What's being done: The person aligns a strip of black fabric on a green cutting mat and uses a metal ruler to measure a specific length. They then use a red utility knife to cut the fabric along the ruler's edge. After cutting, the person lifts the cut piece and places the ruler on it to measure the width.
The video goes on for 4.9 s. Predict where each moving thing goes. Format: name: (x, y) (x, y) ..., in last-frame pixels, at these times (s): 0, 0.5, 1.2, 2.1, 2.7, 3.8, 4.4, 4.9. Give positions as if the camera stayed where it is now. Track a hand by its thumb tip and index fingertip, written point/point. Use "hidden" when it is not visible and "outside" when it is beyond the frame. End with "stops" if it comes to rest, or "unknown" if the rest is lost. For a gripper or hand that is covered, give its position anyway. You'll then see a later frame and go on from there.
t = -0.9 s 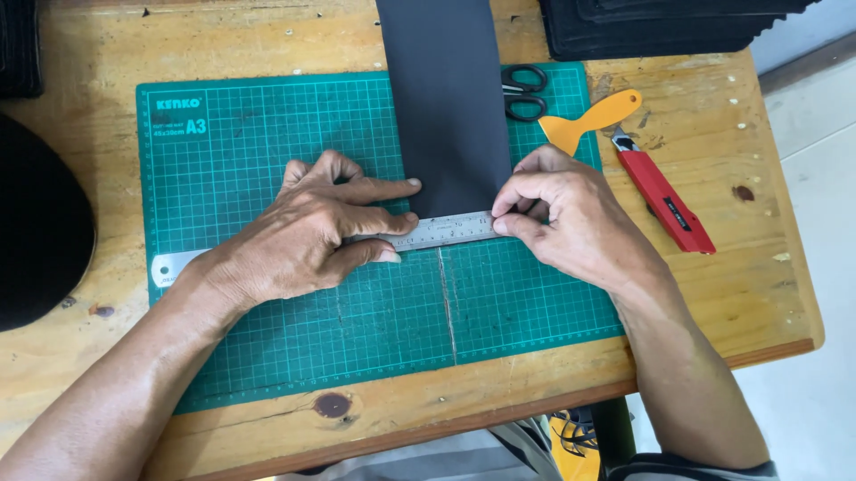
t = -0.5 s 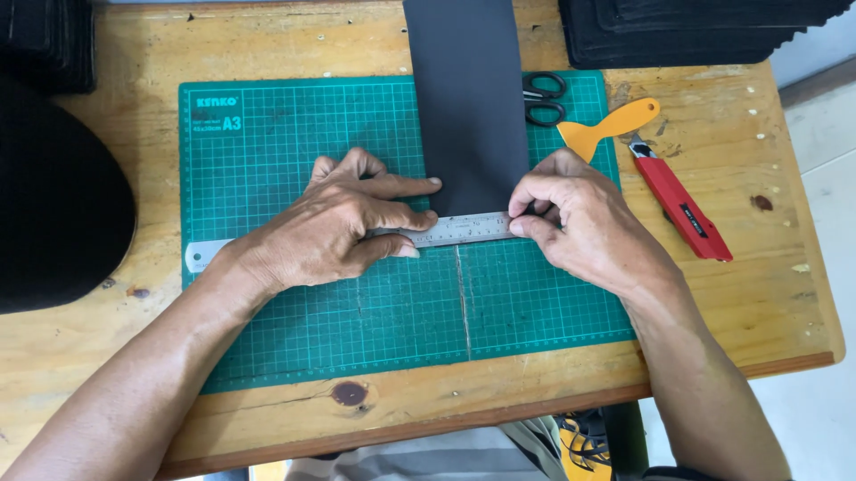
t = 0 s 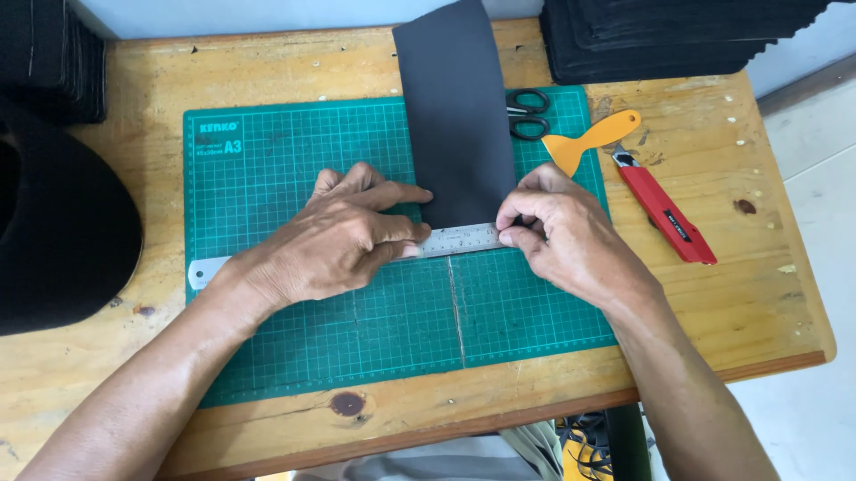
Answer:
metal ruler: (368, 251) (346, 257) stops
red utility knife: (665, 211) (665, 211) (665, 211) (665, 211) (654, 197) (550, 299) (550, 298) hidden
left hand: (415, 253)/(429, 238) (456, 225)/(476, 233) (422, 239)/(443, 216) (456, 248)/(486, 244) (461, 256)/(477, 254) (475, 252)/(509, 236) stops
right hand: (505, 236)/(501, 237) (510, 236)/(504, 232) (509, 236)/(502, 229) (507, 236)/(502, 230) (631, 210)/(652, 160) (537, 290)/(531, 240) (536, 288)/(531, 240) (527, 299)/(519, 239)

